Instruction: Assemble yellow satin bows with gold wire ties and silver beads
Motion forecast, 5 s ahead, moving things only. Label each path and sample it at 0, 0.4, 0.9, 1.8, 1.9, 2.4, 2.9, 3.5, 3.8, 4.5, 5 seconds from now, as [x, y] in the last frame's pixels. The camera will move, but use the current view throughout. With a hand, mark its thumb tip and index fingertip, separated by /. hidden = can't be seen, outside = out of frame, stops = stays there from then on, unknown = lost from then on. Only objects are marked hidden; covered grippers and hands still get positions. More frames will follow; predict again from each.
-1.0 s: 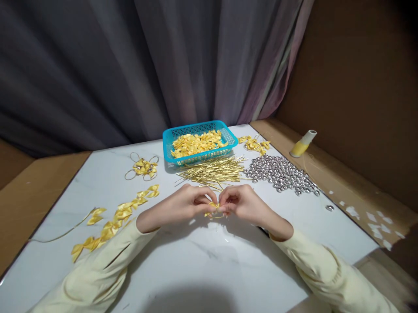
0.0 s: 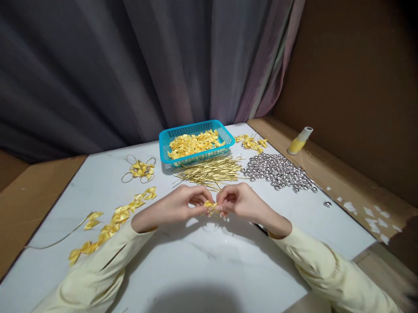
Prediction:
right hand: [215, 211]/[220, 209] [217, 211]/[221, 211] [217, 210]/[221, 213] [217, 208]/[219, 211] [218, 208]/[219, 211] [217, 212]/[219, 205] [219, 215]/[218, 216] [217, 215]/[215, 220] [215, 215]/[215, 220] [216, 215]/[216, 222] [216, 216]/[216, 218]

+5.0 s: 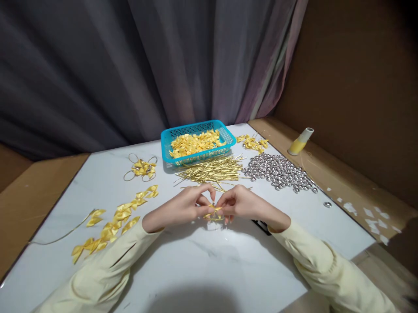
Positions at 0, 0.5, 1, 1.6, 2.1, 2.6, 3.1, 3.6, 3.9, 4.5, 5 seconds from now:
yellow satin bow with gold loop and silver bead: [215, 211] [212, 191] [210, 190] [207, 192] [207, 200] [206, 201] [205, 205] [205, 206] [205, 211] [206, 217] [207, 211]
left hand: [216, 211]/[214, 204] [210, 191]/[206, 188] [206, 194]/[208, 192] [202, 199]/[208, 198] [202, 203]/[207, 205] [200, 204]/[208, 204] [204, 207]/[214, 200] [203, 207]/[211, 200] [206, 211]/[214, 203] [206, 216]/[219, 219] [205, 210]/[213, 213]
right hand: [216, 214]/[217, 216] [218, 202]/[211, 200] [210, 201]/[211, 202] [219, 193]/[224, 194] [217, 205]/[223, 201] [214, 203]/[222, 215] [212, 194]/[213, 206] [213, 193]/[216, 205] [212, 194]/[214, 207] [211, 199]/[217, 212] [215, 193]/[217, 205]

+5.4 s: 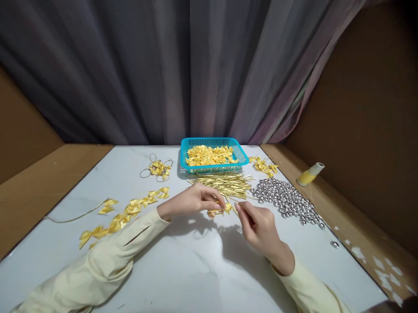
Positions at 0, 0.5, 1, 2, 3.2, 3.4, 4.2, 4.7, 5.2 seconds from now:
yellow satin bow with gold loop and silver bead: [223, 209] [225, 203] [212, 189] [210, 185] [225, 188] [225, 188] [223, 185] [225, 195] [227, 198]
left hand: [222, 208]/[227, 208] [225, 201]/[229, 200] [214, 186]/[218, 186] [214, 181]/[216, 179] [224, 187]/[226, 183] [225, 187]/[226, 183] [220, 185]/[222, 181] [222, 194]/[226, 190] [225, 195]/[230, 194]
right hand: [240, 210]/[241, 221] [232, 218]/[238, 229] [232, 216]/[229, 210] [228, 235]/[217, 233] [234, 212]/[233, 224] [226, 223]/[227, 239] [233, 205]/[227, 213] [235, 213]/[232, 220] [243, 211]/[244, 223]

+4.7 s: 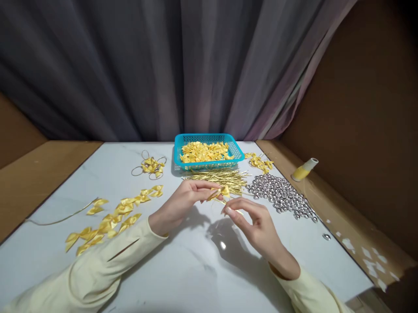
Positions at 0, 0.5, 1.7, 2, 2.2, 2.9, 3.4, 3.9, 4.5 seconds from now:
yellow satin bow with gold loop and silver bead: [219, 193] [221, 197] [225, 202] [225, 203] [225, 203] [225, 208] [225, 209] [226, 211] [226, 213]
left hand: [216, 192]/[221, 189] [220, 194]/[225, 192] [224, 200]/[231, 194] [223, 200]/[230, 194] [224, 202]/[230, 198] [225, 204]/[233, 201] [227, 206]/[233, 206] stops
right hand: [230, 211]/[227, 219] [238, 210]/[238, 221] [240, 214]/[241, 225] [238, 213]/[241, 227] [237, 213]/[240, 227] [241, 218]/[237, 227] [242, 220]/[242, 232] [242, 222]/[241, 235] [242, 219]/[241, 230]

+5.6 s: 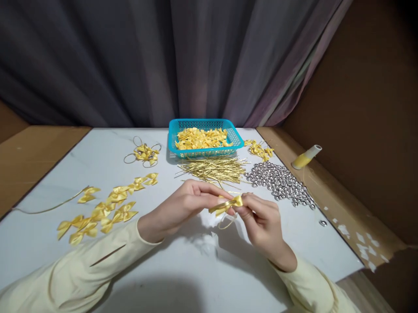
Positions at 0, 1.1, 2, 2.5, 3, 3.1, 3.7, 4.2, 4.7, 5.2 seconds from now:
yellow satin bow with gold loop and silver bead: [228, 205] [220, 195] [220, 208] [221, 203] [214, 185] [215, 186] [221, 204] [216, 216] [216, 221] [217, 215]
left hand: [225, 201]/[235, 201] [219, 198]/[225, 192] [218, 209]/[215, 204] [221, 200]/[213, 194] [215, 186]/[209, 184] [214, 187]/[210, 185] [217, 205]/[219, 205] [214, 214]/[221, 208] [211, 222]/[217, 217] [215, 211]/[215, 211]
right hand: [238, 205]/[237, 220] [230, 210]/[229, 205] [233, 206]/[236, 218] [251, 185]/[239, 194] [232, 206]/[233, 215] [231, 204]/[228, 214] [225, 214]/[236, 217] [244, 200]/[250, 218] [269, 189]/[272, 209] [258, 195]/[249, 208]

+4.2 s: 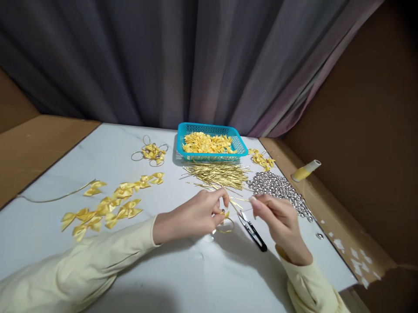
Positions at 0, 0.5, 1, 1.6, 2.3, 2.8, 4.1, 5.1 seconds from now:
yellow satin bow with gold loop and silver bead: [223, 217] [223, 223] [225, 216] [226, 214] [220, 217] [222, 217] [215, 193] [219, 184]
left hand: [221, 215]/[229, 211] [217, 223]/[224, 219] [223, 213]/[224, 213] [229, 211]/[225, 215] [219, 216]/[223, 216] [228, 219]/[219, 226] [217, 194]/[207, 211] [217, 188]/[202, 206]
right hand: [252, 204]/[257, 221] [277, 196]/[278, 214] [268, 200]/[258, 211] [236, 217]/[230, 225] [233, 222]/[222, 230] [232, 224]/[224, 232] [222, 205]/[223, 210] [241, 208]/[239, 204]

